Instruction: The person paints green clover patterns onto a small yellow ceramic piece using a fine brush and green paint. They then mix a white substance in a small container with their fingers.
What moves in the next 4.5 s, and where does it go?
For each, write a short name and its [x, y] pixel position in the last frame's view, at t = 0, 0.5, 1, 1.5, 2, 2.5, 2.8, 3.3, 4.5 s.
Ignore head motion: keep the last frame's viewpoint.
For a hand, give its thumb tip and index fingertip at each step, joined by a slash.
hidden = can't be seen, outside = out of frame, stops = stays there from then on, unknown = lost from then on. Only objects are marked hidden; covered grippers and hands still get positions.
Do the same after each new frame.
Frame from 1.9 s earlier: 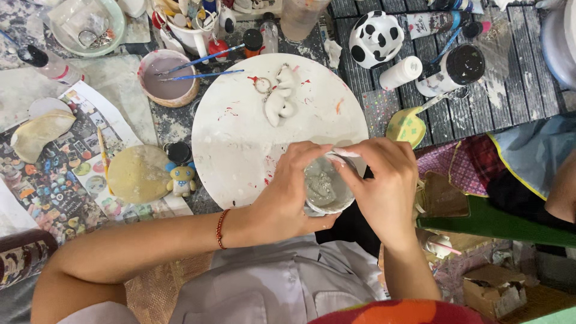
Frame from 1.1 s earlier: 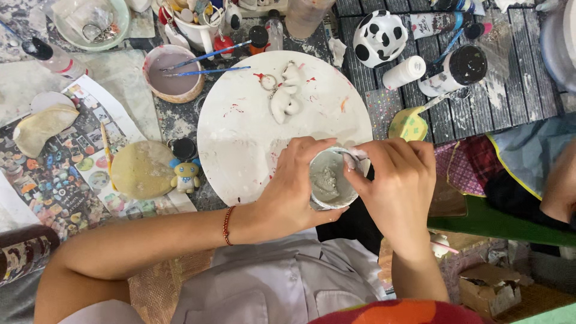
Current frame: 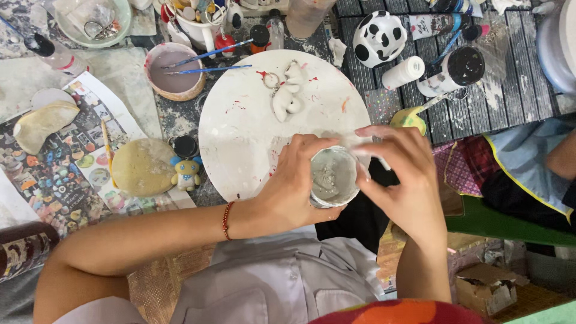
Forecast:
small white cup of gray-white paste: [333, 177] [334, 176] [334, 177] [336, 179] [334, 180] [331, 180] [331, 181] [334, 180] [324, 186]
left hand: [341, 208]/[333, 140] [340, 207]/[331, 139] [339, 210]/[334, 136] [342, 211]/[334, 139] [340, 212]/[335, 140] [338, 212]/[336, 140] [337, 212]/[335, 141] [339, 211]/[332, 136] [271, 107]/[284, 69]
right hand: [358, 174]/[358, 152] [341, 172]/[348, 162] [348, 173]/[359, 161] [348, 172]/[356, 150] [343, 167]/[353, 149] [338, 160]/[351, 151] [329, 157]/[350, 150] [351, 184]/[343, 162] [360, 118]/[351, 110]

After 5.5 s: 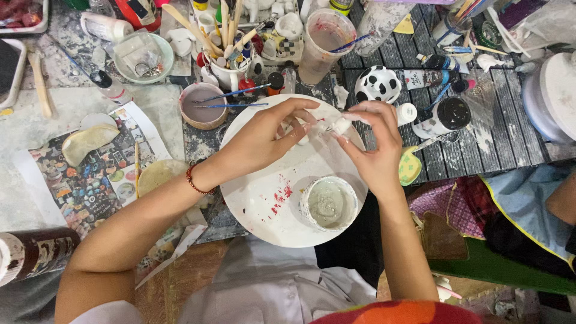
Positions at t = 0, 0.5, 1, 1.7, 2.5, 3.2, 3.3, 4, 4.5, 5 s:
small white clay keychain charm: [337, 127] [326, 125] [322, 127] stops
small rounded white clay figurine: hidden hidden hidden hidden hidden hidden hidden [298, 79] [300, 101] [303, 18]
left hand: [303, 133]/[317, 103] [289, 115]/[291, 104] [276, 123]/[268, 118] [231, 68]/[229, 68] [221, 72]/[224, 68] [242, 107]/[260, 92] [245, 102]/[261, 82] [289, 107]/[285, 61] [290, 108]/[304, 99] [222, 95]/[214, 108]
right hand: [333, 137]/[348, 116] [321, 139]/[332, 117] [318, 122]/[320, 123] [293, 81]/[303, 81] [342, 41]/[341, 32] [282, 50]/[271, 44] [281, 50]/[274, 44] [304, 92]/[308, 66] [309, 109]/[301, 83] [307, 37]/[308, 13]

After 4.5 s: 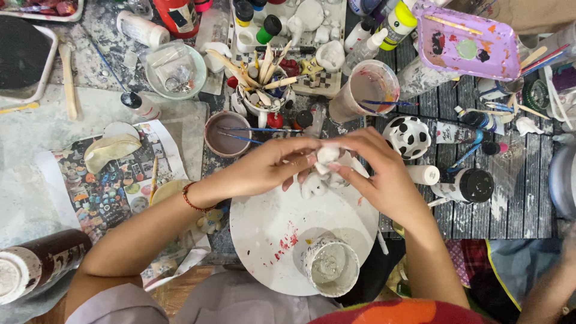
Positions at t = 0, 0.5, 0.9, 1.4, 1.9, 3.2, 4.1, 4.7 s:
small rounded white clay figurine: [327, 157] [347, 59] hidden hidden hidden hidden hidden hidden
flat white clay disc with a hole: [216, 56] [216, 56] [216, 56] hidden hidden [393, 257] [365, 261] [378, 262]
left hand: [314, 162]/[330, 151] [245, 141]/[235, 148] [241, 165]/[237, 169] [217, 57]/[222, 39] [226, 54]/[228, 44] [397, 269]/[417, 248] [386, 270]/[378, 256] [391, 271]/[384, 252]
right hand: [334, 171]/[331, 143] [347, 79]/[353, 55] [325, 77]/[319, 61] [286, 26]/[284, 8] [303, 22]/[295, 7] [417, 259]/[412, 255] [393, 274]/[392, 271] [401, 282]/[407, 265]

